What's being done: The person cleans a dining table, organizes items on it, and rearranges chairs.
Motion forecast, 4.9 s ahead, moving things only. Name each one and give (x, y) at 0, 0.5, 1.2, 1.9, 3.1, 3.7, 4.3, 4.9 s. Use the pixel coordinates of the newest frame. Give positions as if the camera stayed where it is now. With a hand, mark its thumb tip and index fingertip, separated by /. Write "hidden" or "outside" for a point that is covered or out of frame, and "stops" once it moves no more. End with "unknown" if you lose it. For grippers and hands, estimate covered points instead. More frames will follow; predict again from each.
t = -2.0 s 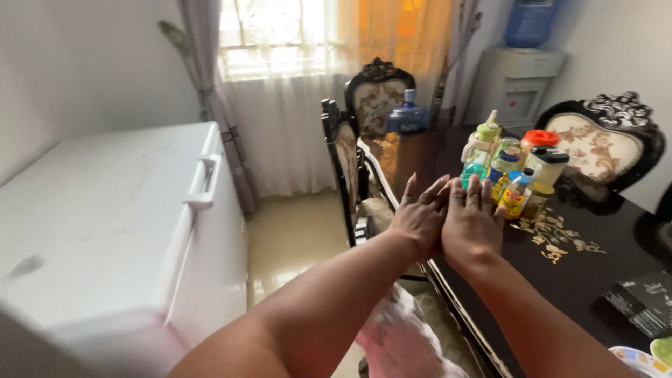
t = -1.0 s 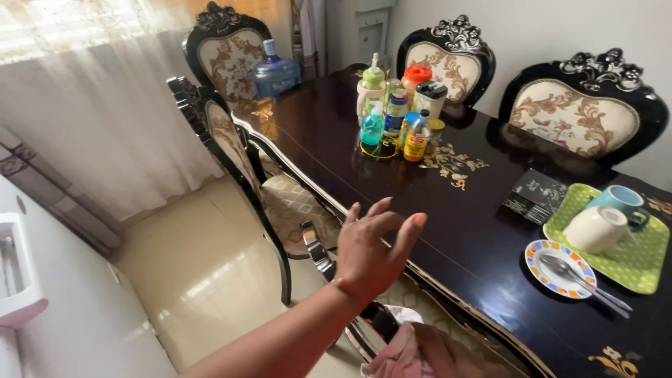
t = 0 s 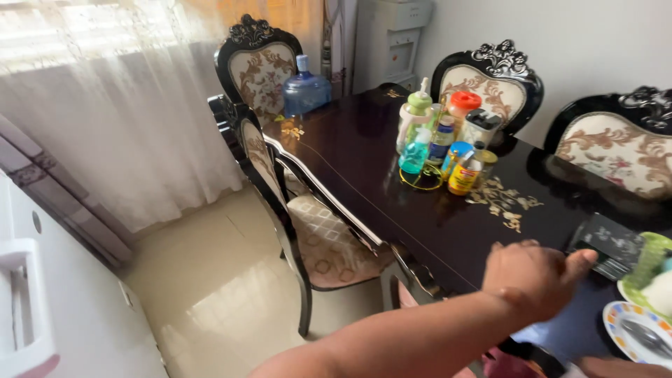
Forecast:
pale pink cleaning cloth: (514, 364) (438, 197) (375, 162) (348, 185) (306, 131) (352, 180) (356, 177) (365, 121)
left hand: (595, 256)/(558, 281) (377, 150)/(374, 138) (320, 133)/(328, 115) (313, 125)/(331, 119) (283, 141)/(300, 147) (309, 139)/(329, 131) (312, 150)/(338, 131) (321, 132)/(352, 90)
right hand: (606, 369)/(603, 325) (476, 175)/(470, 159) (383, 139)/(400, 126) (351, 162)/(357, 159) (308, 147)/(312, 173) (347, 176)/(365, 172) (363, 186)/(368, 188) (375, 121)/(378, 121)

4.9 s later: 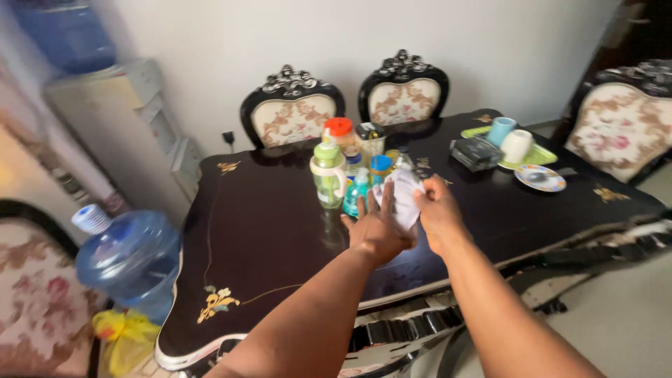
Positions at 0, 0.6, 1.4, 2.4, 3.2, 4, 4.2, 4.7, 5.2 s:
pale pink cleaning cloth: (402, 202) (628, 199) outside outside outside outside outside (657, 54) (604, 52)
left hand: (415, 248)/(385, 183) (654, 165)/(609, 162) outside outside outside outside/(670, 72) (667, 60)/(648, 71) (610, 48)/(591, 57) (590, 56)/(576, 47)
right hand: (414, 194)/(414, 193) (639, 183)/(663, 150) outside outside outside outside outside (671, 41)/(661, 39) (615, 35)/(608, 37)

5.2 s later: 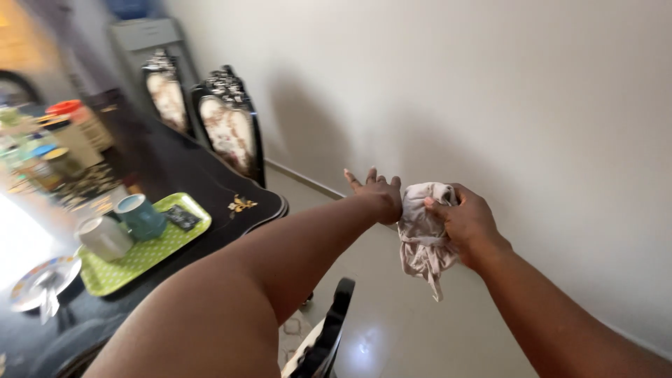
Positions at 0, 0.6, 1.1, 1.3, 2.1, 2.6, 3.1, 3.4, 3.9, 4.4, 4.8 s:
pale pink cleaning cloth: (426, 231) (327, 162) (258, 121) (240, 127) (250, 174) (245, 178) (225, 147) (223, 168) (218, 161) (211, 150) (211, 172)
left hand: (396, 216)/(393, 177) (321, 186)/(292, 165) (250, 179)/(223, 170) (236, 176)/(211, 173) (238, 193)/(219, 194) (237, 186)/(215, 191) (234, 184)/(210, 191) (232, 185)/(208, 193) (237, 183)/(210, 192) (236, 181)/(208, 190) (237, 185)/(209, 196)
right hand: (424, 197)/(425, 194) (319, 143)/(318, 144) (254, 109)/(250, 112) (233, 117)/(231, 110) (230, 192)/(221, 187) (236, 191)/(226, 189) (212, 149)/(197, 149) (218, 189)/(208, 173) (201, 162)/(197, 166) (205, 155)/(201, 160) (206, 189)/(192, 181)

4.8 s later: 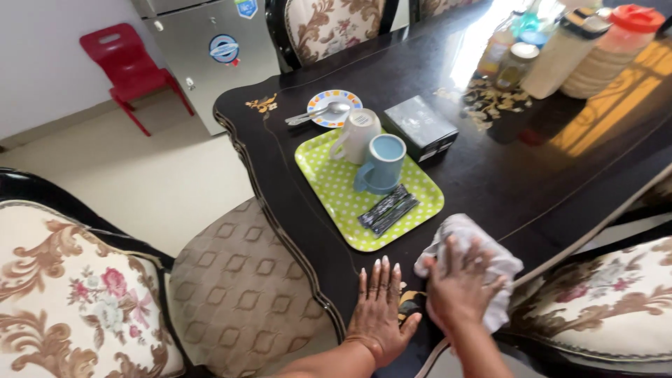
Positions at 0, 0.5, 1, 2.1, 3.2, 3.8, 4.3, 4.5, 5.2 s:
pale pink cleaning cloth: (472, 268) (493, 241) (451, 289) (367, 307) (500, 252) (503, 241) (464, 301) (462, 302) (509, 258)
left hand: (417, 317)/(391, 267) (427, 328)/(395, 269) (402, 284)/(373, 244) (376, 269)/(348, 222) (441, 334)/(430, 263) (440, 337)/(420, 262) (438, 338)/(421, 264) (435, 346)/(423, 267) (436, 335)/(421, 268)
right hand: (430, 260)/(452, 237) (450, 234)/(469, 216) (417, 290)/(423, 268) (339, 347)/(337, 314) (446, 242)/(470, 228) (473, 218)/(484, 208) (428, 292)/(440, 271) (427, 293)/(437, 275) (467, 244)/(481, 230)

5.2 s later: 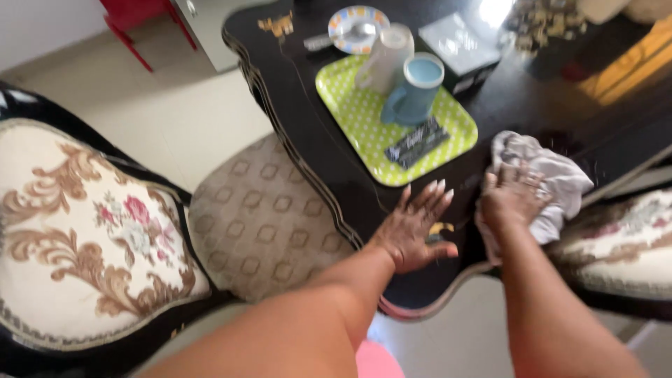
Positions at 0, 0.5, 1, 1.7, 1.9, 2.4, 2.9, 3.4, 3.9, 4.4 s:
pale pink cleaning cloth: (533, 191) (489, 210) (525, 166) (515, 180) (530, 173) (462, 218) (505, 191) stops
left hand: (456, 256)/(447, 192) (440, 228)/(437, 189) (437, 228)/(441, 189) (421, 225)/(432, 184) (421, 228)/(433, 184) (424, 218)/(429, 184) (427, 225)/(435, 187) (425, 228)/(431, 188) (425, 229)/(433, 190) (428, 228)/(437, 191)
right hand: (492, 175)/(507, 163) (449, 200)/(458, 184) (497, 149)/(522, 140) (488, 160)/(520, 148) (517, 148)/(559, 140) (428, 209)/(447, 192) (488, 169)/(503, 163) (479, 170)/(495, 158) stops

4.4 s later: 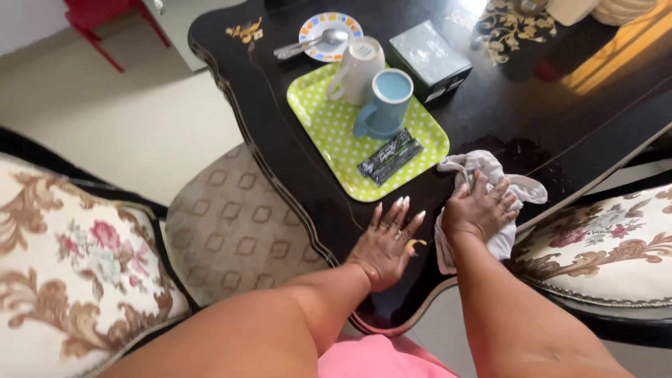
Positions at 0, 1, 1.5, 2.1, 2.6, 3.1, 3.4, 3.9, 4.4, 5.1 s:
pale pink cleaning cloth: (485, 205) (503, 146) (511, 120) (471, 213) (423, 242) (470, 225) (508, 203) (541, 156) (568, 128) (602, 110)
left hand: (410, 251)/(418, 213) (441, 234)/(427, 184) (456, 227)/(432, 177) (450, 238)/(416, 184) (435, 225)/(398, 196) (523, 217)/(488, 176) (591, 195)/(529, 156) (614, 131)/(555, 113) (629, 104)/(580, 95) (642, 110)/(599, 78)

